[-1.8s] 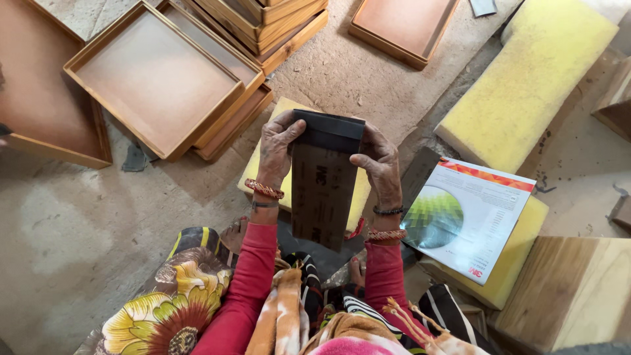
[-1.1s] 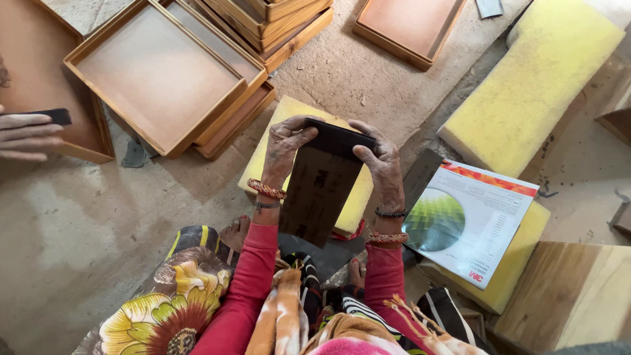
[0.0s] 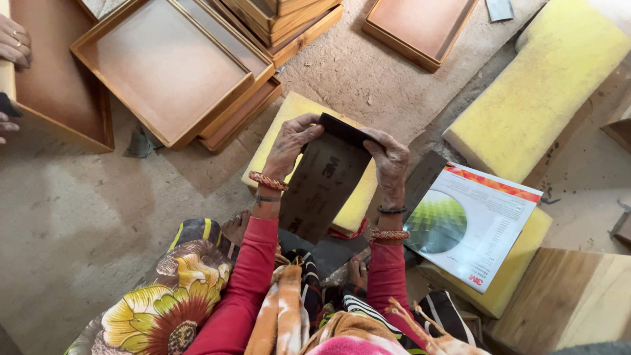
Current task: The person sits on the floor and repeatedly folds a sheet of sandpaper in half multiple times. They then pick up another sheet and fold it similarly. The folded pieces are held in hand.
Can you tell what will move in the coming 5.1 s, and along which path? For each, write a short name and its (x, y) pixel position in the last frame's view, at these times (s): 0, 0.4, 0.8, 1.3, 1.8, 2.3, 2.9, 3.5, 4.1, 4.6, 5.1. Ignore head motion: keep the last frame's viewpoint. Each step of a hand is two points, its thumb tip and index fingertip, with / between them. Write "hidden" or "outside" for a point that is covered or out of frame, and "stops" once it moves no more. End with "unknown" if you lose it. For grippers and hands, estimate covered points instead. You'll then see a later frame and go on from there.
black 3M sandpaper strip: (324, 177) (314, 188) (312, 183) (310, 162) (320, 175) (330, 180) (332, 175) (317, 183) (321, 174) (320, 174) (359, 151)
left hand: (320, 127)/(328, 122) (302, 122)/(312, 112) (299, 119)/(309, 106) (303, 135)/(308, 109) (315, 144)/(327, 115) (324, 145)/(327, 137) (317, 137)/(321, 129) (323, 151)/(327, 141) (323, 148)/(325, 145) (326, 146)/(328, 139) (289, 143)/(329, 141)
right hand: (363, 142)/(364, 130) (345, 146)/(341, 137) (336, 147)/(332, 138) (357, 155)/(352, 128) (347, 146)/(349, 139) (353, 145)/(355, 140) (333, 150)/(342, 120) (333, 159)/(334, 150) (343, 153)/(344, 151) (340, 152)/(338, 143) (372, 139)/(373, 129)

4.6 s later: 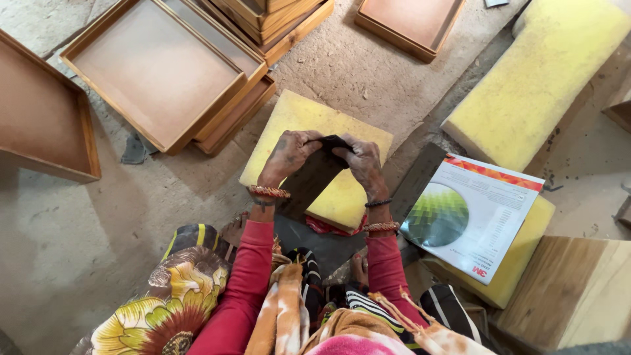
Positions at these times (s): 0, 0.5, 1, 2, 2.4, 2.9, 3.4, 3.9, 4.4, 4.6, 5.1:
black 3M sandpaper strip: (315, 173) (353, 148) (331, 137) (340, 140) (336, 143) (333, 145) (322, 141) (321, 141) (326, 144) (329, 143) (339, 142)
left hand: (320, 144)/(322, 136) (280, 143)/(322, 140) (261, 132)/(295, 119) (304, 130)/(330, 127) (304, 131)/(328, 129) (300, 135)/(324, 133) (289, 127)/(316, 123) (286, 127)/(314, 123) (287, 128)/(313, 125) (289, 128)/(315, 124) (304, 133)/(325, 131)
right hand: (335, 150)/(332, 141) (367, 135)/(367, 124) (370, 132)/(373, 128) (368, 127)/(381, 122) (362, 129)/(370, 122) (359, 134)/(362, 123) (349, 140)/(347, 116) (358, 128)/(351, 117) (353, 136)/(350, 125) (352, 133)/(353, 126) (352, 128)/(363, 130)

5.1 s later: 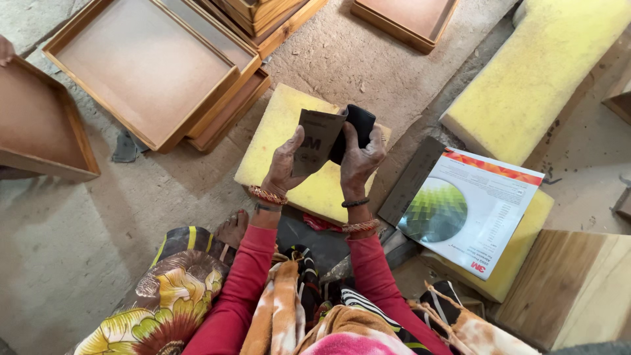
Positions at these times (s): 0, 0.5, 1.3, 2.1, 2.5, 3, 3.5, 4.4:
black 3M sandpaper strip: (333, 138) (334, 138) (325, 134) (325, 125) (326, 134) (332, 136) (324, 134) (308, 148)
left hand: (297, 129)/(320, 126) (299, 130)/(320, 126) (299, 130)/(327, 122) (316, 140)/(329, 128) (303, 137)/(323, 132) (310, 139)/(325, 117) (320, 130)/(318, 110) (307, 125)/(306, 123)
right hand: (347, 123)/(358, 125) (347, 122)/(359, 123) (338, 125)/(344, 111) (337, 122)/(336, 110) (334, 126)/(335, 112) (331, 127)/(333, 129) (341, 123)/(332, 132) (310, 145)/(309, 144)

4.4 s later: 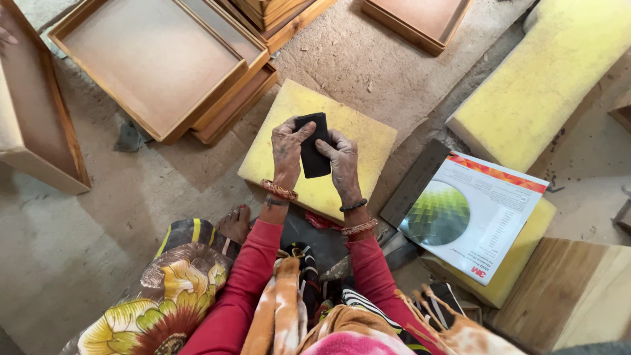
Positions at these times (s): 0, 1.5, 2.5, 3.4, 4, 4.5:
black 3M sandpaper strip: (314, 145) (332, 156) (337, 133) (330, 135) (325, 141) (305, 140)
left hand: (314, 122)/(313, 120) (331, 134)/(333, 132) (331, 138)/(338, 137) (313, 141)/(313, 129) (320, 130)/(321, 126) (309, 124)/(304, 123)
right hand: (316, 142)/(315, 141) (346, 127)/(339, 135) (338, 134)/(339, 129) (337, 136)/(357, 108) (331, 135)/(331, 140) (297, 157)/(311, 117)

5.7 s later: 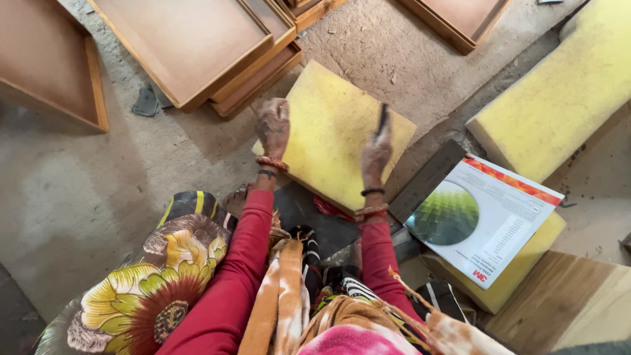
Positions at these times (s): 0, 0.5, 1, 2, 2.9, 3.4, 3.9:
black 3M sandpaper strip: (383, 120) (421, 138) (480, 116) hidden (376, 88) (351, 96) (355, 115)
square yellow foam pad: (333, 138) (346, 135) (401, 97) (505, 306) outside stops
left hand: (291, 97)/(286, 98) (289, 117)/(273, 112) (322, 112)/(321, 98) (383, 220)/(422, 181) (346, 114)/(379, 127) (344, 97)/(361, 90) (348, 105)/(356, 105)
right hand: (375, 127)/(395, 108) (426, 127)/(452, 116) (458, 118)/(473, 108) (247, 110)/(279, 68) (375, 100)/(382, 78) (350, 115)/(362, 93) unknown

